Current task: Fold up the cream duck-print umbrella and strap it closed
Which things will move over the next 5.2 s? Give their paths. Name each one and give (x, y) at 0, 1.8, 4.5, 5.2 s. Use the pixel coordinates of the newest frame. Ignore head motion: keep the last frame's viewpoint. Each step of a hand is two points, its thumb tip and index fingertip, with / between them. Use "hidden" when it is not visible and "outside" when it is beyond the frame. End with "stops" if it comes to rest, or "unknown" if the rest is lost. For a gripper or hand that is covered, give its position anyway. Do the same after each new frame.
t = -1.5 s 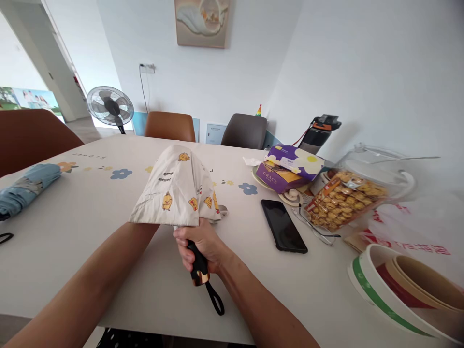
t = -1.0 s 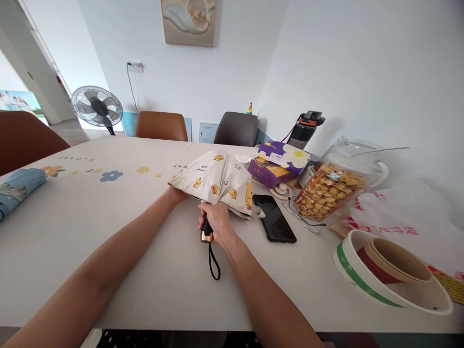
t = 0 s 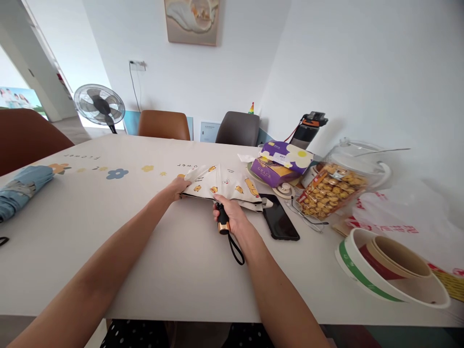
cream duck-print umbrella: (220, 189) (219, 183) (215, 193) (210, 193)
right hand: (214, 194)/(217, 200) (207, 198)/(210, 203) (205, 200)/(206, 202) (197, 206)/(202, 208)

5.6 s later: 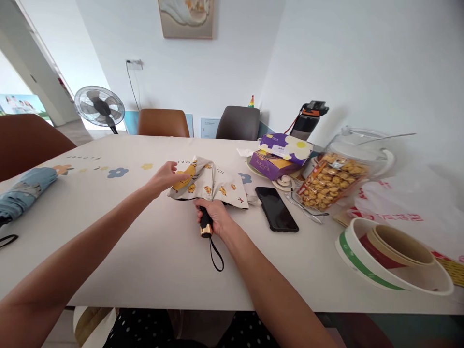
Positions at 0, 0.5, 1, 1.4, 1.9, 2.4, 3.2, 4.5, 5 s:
left hand: (189, 176)/(178, 165) (185, 162)/(183, 166) (181, 177)/(178, 179) (177, 178)/(175, 180) (180, 176)/(181, 169) (205, 178)/(202, 178) (191, 168)/(201, 174) (202, 180)/(200, 188) (238, 202)/(236, 196)
right hand: (194, 203)/(200, 203) (194, 203)/(199, 204) (203, 185)/(202, 199) (206, 187)/(203, 198) (199, 204)/(204, 204) (193, 210)/(197, 207) (182, 208)/(185, 209) (187, 202)/(190, 204) unknown

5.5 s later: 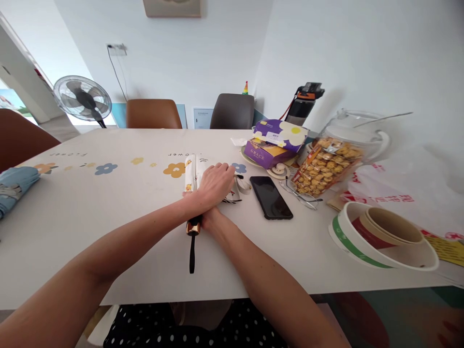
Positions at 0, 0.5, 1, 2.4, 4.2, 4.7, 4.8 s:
left hand: (230, 176)/(230, 178) (175, 158)/(174, 138) (152, 181)/(153, 181) (191, 166)/(185, 157) (228, 190)/(230, 177) (220, 192)/(225, 179) (219, 193)/(225, 183)
right hand: (193, 188)/(192, 192) (182, 196)/(184, 198) (181, 194)/(187, 197) (184, 202)/(190, 201) (187, 189)/(189, 196) stops

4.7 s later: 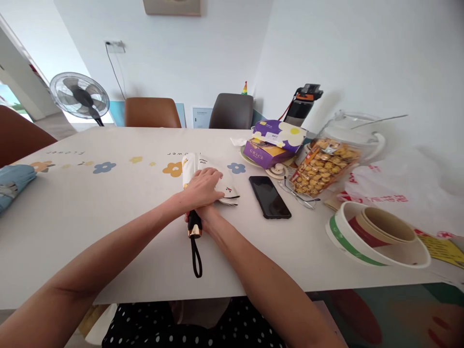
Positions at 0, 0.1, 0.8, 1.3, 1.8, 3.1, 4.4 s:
cream duck-print umbrella: (199, 180) (199, 180) (199, 181) (199, 179) (194, 181) (194, 177) (185, 178)
left hand: (220, 192)/(225, 179) (219, 192)/(225, 182) (212, 176)/(220, 178) (184, 163)/(183, 163) (171, 176)/(173, 175) (162, 176)/(161, 180) (157, 147)/(165, 159)

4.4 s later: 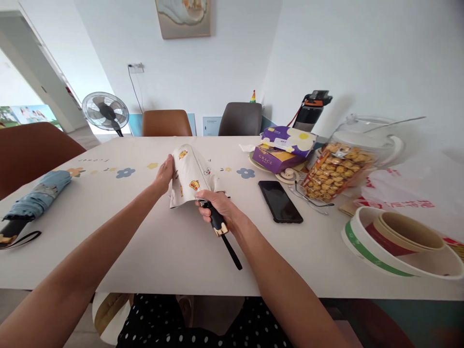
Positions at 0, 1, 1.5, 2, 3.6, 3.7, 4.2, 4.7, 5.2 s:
cream duck-print umbrella: (196, 182) (206, 179) (198, 180) (199, 187) (214, 185) stops
left hand: (171, 154)/(178, 165) (206, 175)/(202, 178) (193, 167)/(197, 168) (196, 172)/(200, 177) (227, 187)/(225, 193) (229, 185)/(226, 190) (226, 180)/(223, 185) (184, 174)/(184, 180) (180, 183)/(180, 186)
right hand: (195, 194)/(200, 197) (196, 198)/(200, 197) (188, 199)/(190, 202) (186, 202)/(190, 204) (203, 187)/(202, 193) (205, 185)/(202, 189) (199, 194)/(200, 196) (195, 192)/(200, 197) (204, 184)/(206, 192)

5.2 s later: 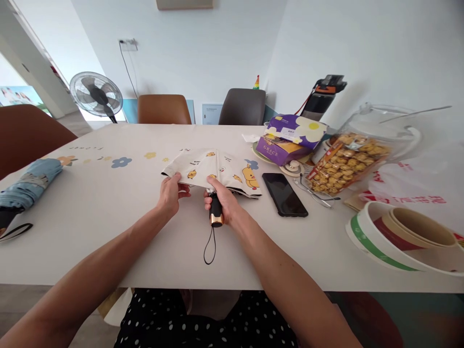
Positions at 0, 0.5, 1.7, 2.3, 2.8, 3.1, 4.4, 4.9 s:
cream duck-print umbrella: (214, 176) (217, 174) (206, 174) (202, 173) (207, 174) (210, 175) (224, 178) (222, 177)
left hand: (181, 175)/(181, 178) (184, 181)/(183, 180) (197, 149)/(203, 156) (189, 145)/(200, 153) (177, 150)/(184, 156) (204, 161)/(204, 167) (234, 183)/(239, 178) (232, 178)/(234, 181)
right hand: (207, 176)/(208, 185) (209, 180)/(211, 185) (193, 190)/(197, 196) (189, 191)/(191, 197) (192, 191)/(198, 195) (193, 191)/(198, 196) unknown

